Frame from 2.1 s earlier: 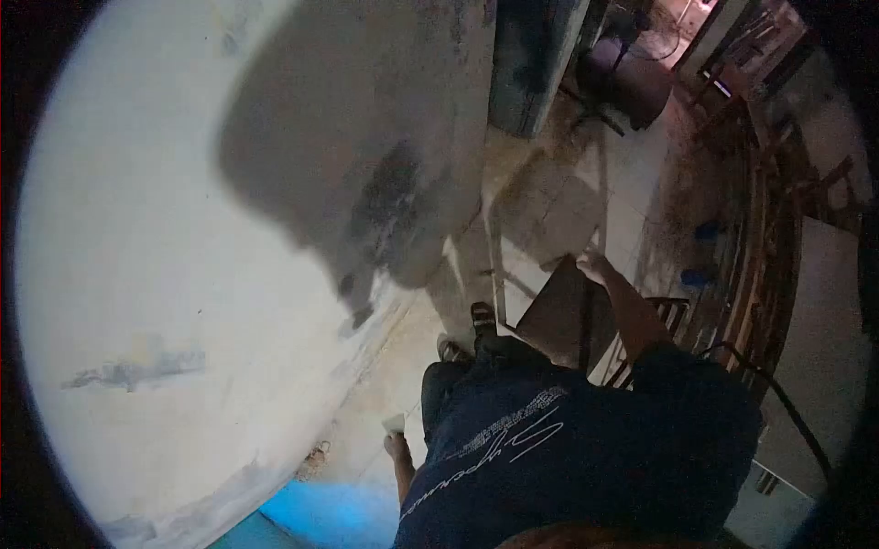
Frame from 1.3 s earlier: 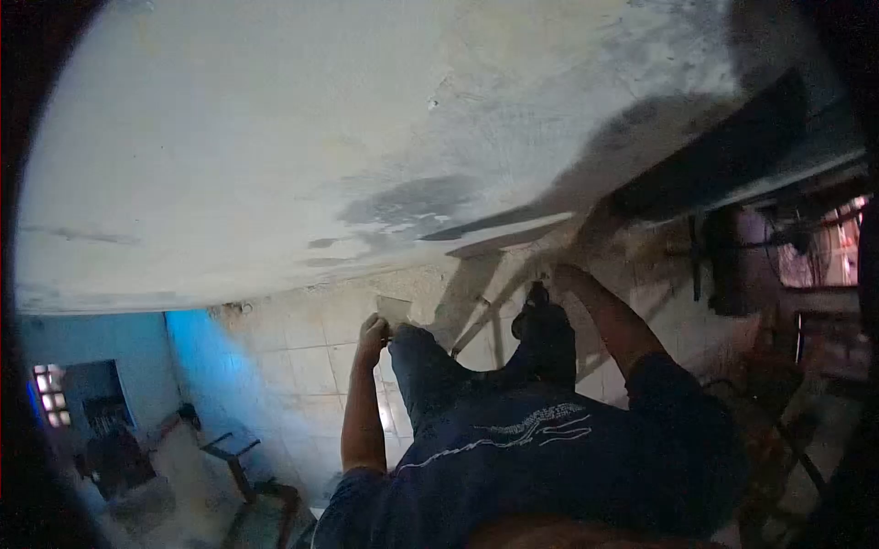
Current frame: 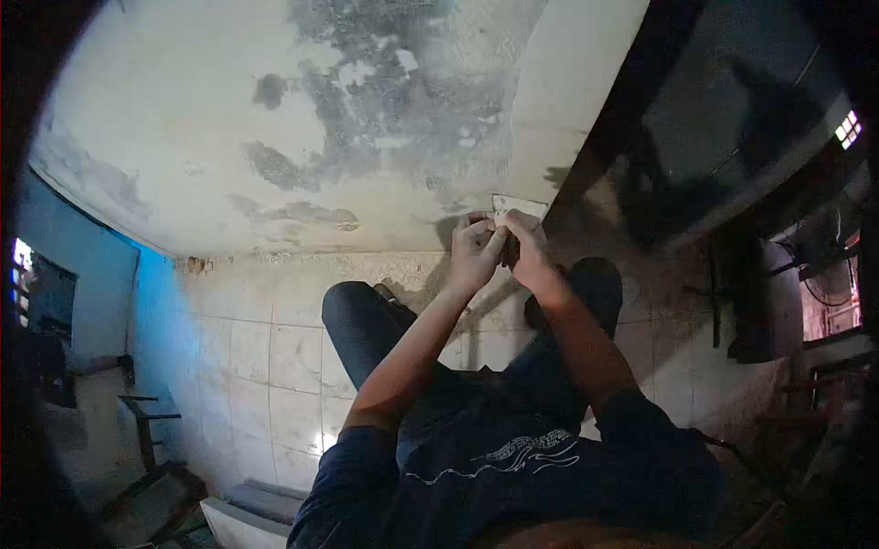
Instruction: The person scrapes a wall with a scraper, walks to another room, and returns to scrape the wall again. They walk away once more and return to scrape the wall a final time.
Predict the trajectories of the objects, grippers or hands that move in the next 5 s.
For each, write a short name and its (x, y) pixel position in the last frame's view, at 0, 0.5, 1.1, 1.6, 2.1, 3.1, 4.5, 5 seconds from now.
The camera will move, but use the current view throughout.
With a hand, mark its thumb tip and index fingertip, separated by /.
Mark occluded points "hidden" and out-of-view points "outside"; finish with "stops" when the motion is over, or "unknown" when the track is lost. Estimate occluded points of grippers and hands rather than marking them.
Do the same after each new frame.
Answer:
metal scraper with dark handle: (516, 217) (511, 221) (497, 180) (465, 235) outside hidden hidden hidden
left hand: (502, 231)/(500, 230) (497, 251)/(489, 241) (474, 184)/(488, 191) (441, 231)/(463, 231) outside outside unknown
right hand: (499, 234)/(495, 220) (508, 216)/(505, 224) (488, 188)/(485, 192) (459, 232)/(455, 231) outside unknown

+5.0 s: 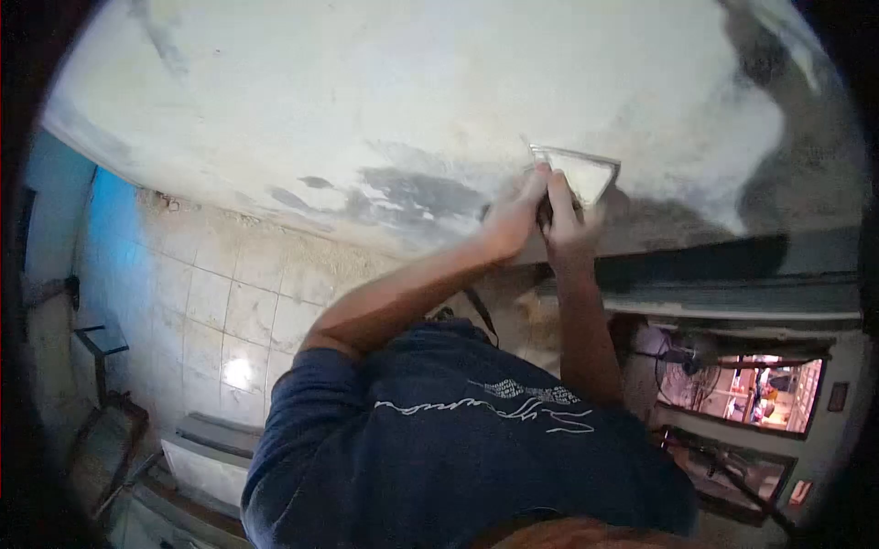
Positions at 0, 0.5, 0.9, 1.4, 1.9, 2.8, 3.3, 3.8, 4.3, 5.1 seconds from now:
metal scraper with dark handle: (570, 177) (566, 173) (572, 177) (561, 161) (573, 175) (562, 179) (559, 175) (557, 166) (553, 170) (549, 164)
left hand: (537, 160)/(557, 188) (537, 168)/(554, 194) (538, 165)/(559, 187) (532, 151)/(557, 173) (539, 156)/(562, 182) (535, 169)/(555, 194) (529, 164)/(552, 185) (526, 150)/(547, 178) (523, 156)/(545, 188) (520, 148)/(543, 178)
right hand: (555, 172)/(548, 166) (551, 177)/(543, 177) (550, 178)/(546, 173) (546, 168)/(543, 162) (553, 169)/(548, 163) (546, 182)/(539, 183) (547, 176)/(540, 171) (542, 172)/(537, 165) (538, 173)/(533, 169) (536, 168)/(528, 167)

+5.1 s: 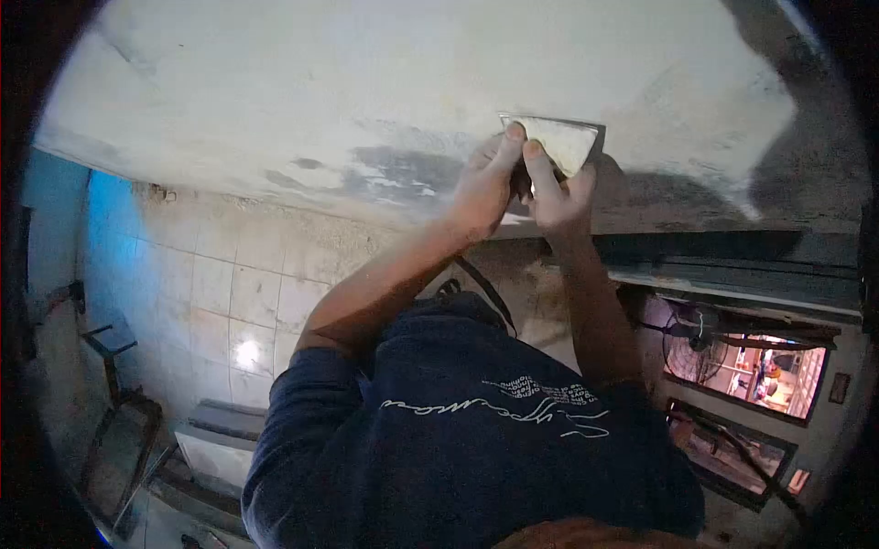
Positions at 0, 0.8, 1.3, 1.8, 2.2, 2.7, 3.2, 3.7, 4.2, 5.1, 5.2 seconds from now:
metal scraper with dark handle: (551, 145) (554, 153) (557, 154) (561, 151) (552, 139) (558, 152) (551, 155) (555, 166) (561, 159) (562, 210) (555, 212)
left hand: (516, 128)/(544, 162) (521, 139)/(545, 168) (516, 125)/(544, 158) (521, 127)/(549, 153) (505, 117)/(535, 149) (517, 131)/(544, 160) (516, 135)/(538, 175) (513, 139)/(536, 167) (455, 131)/(509, 147) (198, 347)/(223, 204) (191, 400)/(184, 305)
right hand: (536, 151)/(526, 149) (536, 154)/(531, 154) (532, 145)/(523, 149) (536, 145)/(527, 140) (528, 138)/(523, 131) (533, 151)/(531, 142) (532, 157)/(530, 152) (531, 162)/(526, 158) (541, 162)/(531, 170) (551, 208)/(541, 210) (548, 214)/(539, 215)

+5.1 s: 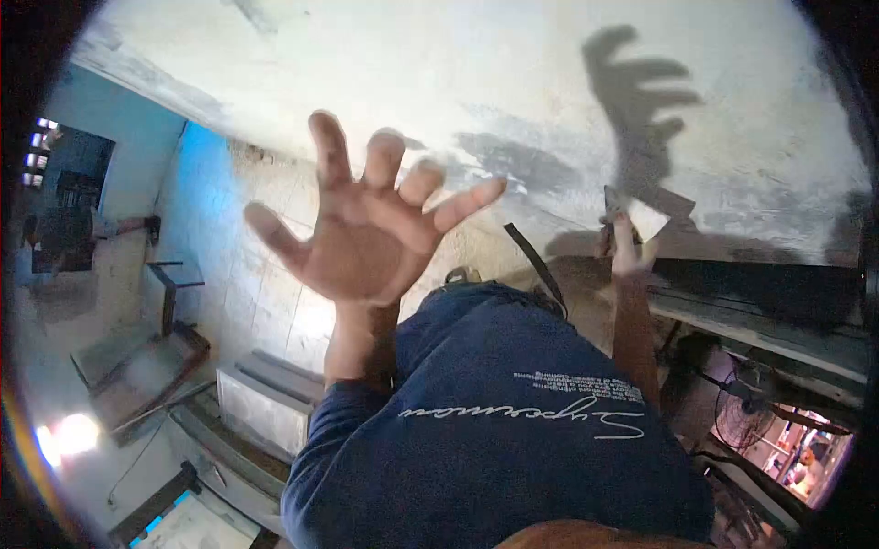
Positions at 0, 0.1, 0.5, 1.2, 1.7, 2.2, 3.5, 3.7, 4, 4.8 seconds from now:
metal scraper with dark handle: (633, 220) (628, 222) (626, 234) (624, 232) (654, 204) (633, 156) (627, 141) (615, 122) (624, 136) (633, 139)
left hand: (272, 220)/(325, 113) (252, 238)/(285, 141) (250, 169)/(273, 99) (256, 140)/(321, 47) (458, 134)/(491, 133) (591, 155)/(614, 163) (596, 135)/(613, 151) (588, 124)/(604, 144) (593, 132)/(612, 149) (600, 135)/(619, 155)
right hand: (623, 215)/(614, 216) (620, 222)/(613, 223) (619, 230)/(612, 232) (612, 229)/(606, 229) (642, 199)/(629, 201) (619, 153)/(605, 166) (611, 144)/(606, 153) (602, 132)/(600, 138) (611, 136)/(603, 140) (617, 139)/(607, 144)

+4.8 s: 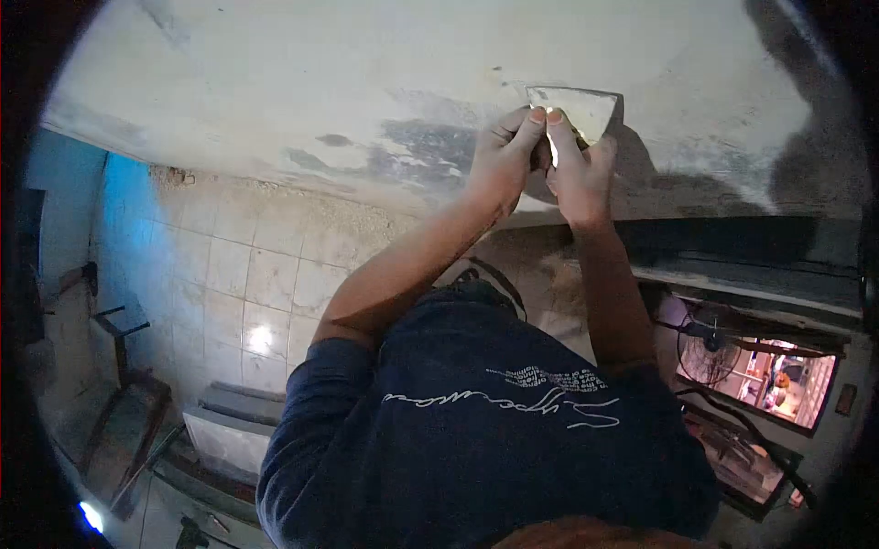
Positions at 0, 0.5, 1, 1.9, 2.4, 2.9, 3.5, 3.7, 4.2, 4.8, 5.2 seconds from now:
metal scraper with dark handle: (571, 115) (574, 143) (571, 126) (572, 127) (567, 118) (559, 110) (565, 125) (561, 127) (557, 125) (560, 132) (548, 115)
left hand: (538, 114)/(558, 132) (544, 141)/(560, 156) (541, 124)/(557, 144) (545, 128)/(562, 144) (541, 122)/(558, 136) (528, 112)/(547, 133) (534, 128)/(551, 144) (535, 130)/(551, 146) (529, 126)/(547, 141) (530, 125)/(549, 142) (518, 113)/(538, 132)
right hand: (556, 116)/(545, 122) (556, 141)/(548, 149) (556, 130)/(545, 140) (559, 130)/(551, 138) (552, 121)/(545, 135) (544, 115)/(534, 130) (548, 130)/(540, 144) (545, 127)/(538, 140) (541, 131)/(535, 137) (542, 136)/(539, 146) (531, 124)/(525, 134)

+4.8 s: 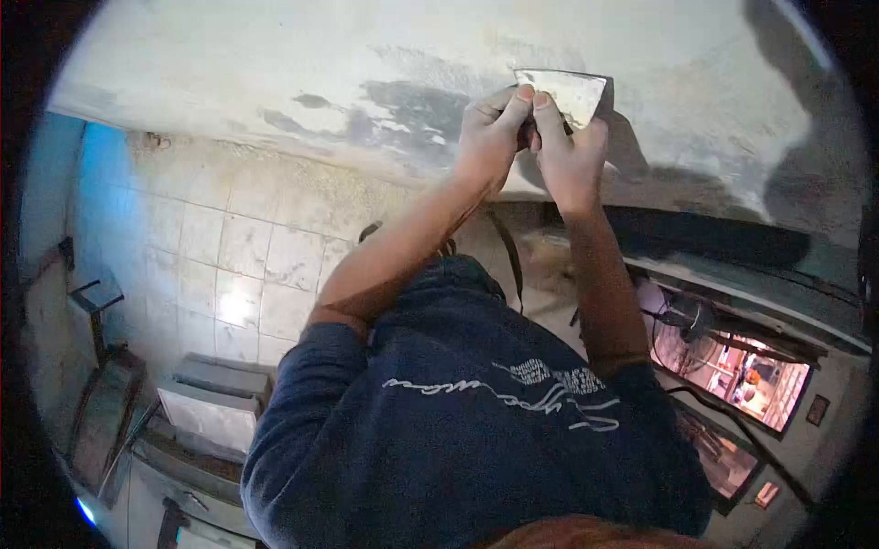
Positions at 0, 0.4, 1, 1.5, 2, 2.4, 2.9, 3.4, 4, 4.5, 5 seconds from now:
metal scraper with dark handle: (560, 99) (549, 78) (563, 100) (558, 93) (562, 100) (553, 86) (544, 87) (533, 83) (549, 249) (509, 332) (501, 376)
left hand: (528, 87)/(546, 108) (515, 71)/(536, 95) (523, 84)/(536, 112) (519, 79)/(536, 105) (524, 90)/(543, 111) (517, 79)/(535, 102) (508, 78)/(526, 101) (496, 75)/(517, 98) (329, 229)/(328, 228) (344, 239)/(337, 235) (582, 296)/(576, 286)
right hand: (539, 100)/(534, 111) (529, 85)/(520, 96) (536, 97)/(526, 111) (533, 92)/(527, 100) (542, 101)/(532, 108) (533, 92)/(523, 102) (522, 91)/(513, 99) (516, 88)/(508, 98) (543, 258)/(538, 264) (505, 335)/(509, 337) (496, 372)/(491, 378)

